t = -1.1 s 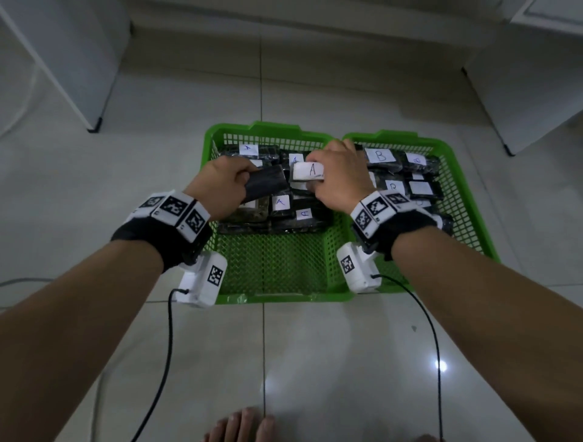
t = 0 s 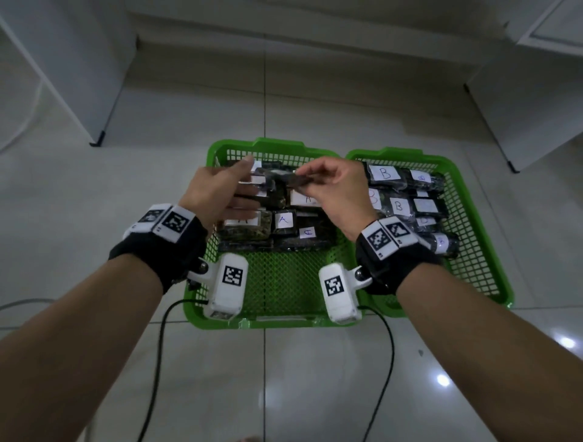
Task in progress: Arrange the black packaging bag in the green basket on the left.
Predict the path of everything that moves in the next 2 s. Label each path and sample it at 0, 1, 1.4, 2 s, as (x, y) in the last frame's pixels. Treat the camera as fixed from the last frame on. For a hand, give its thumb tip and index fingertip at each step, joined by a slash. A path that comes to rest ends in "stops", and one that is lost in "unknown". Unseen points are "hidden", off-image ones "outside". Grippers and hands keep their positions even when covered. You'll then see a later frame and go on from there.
black packaging bag with white A label: (284, 178) (312, 190) (324, 186) hidden
left hand: (257, 164)/(255, 179) (273, 182)/(277, 179) (270, 218)/(268, 171) (264, 207)/(265, 172)
right hand: (298, 191)/(300, 176) (312, 217)/(318, 183) (307, 205)/(326, 197) (298, 194)/(321, 185)

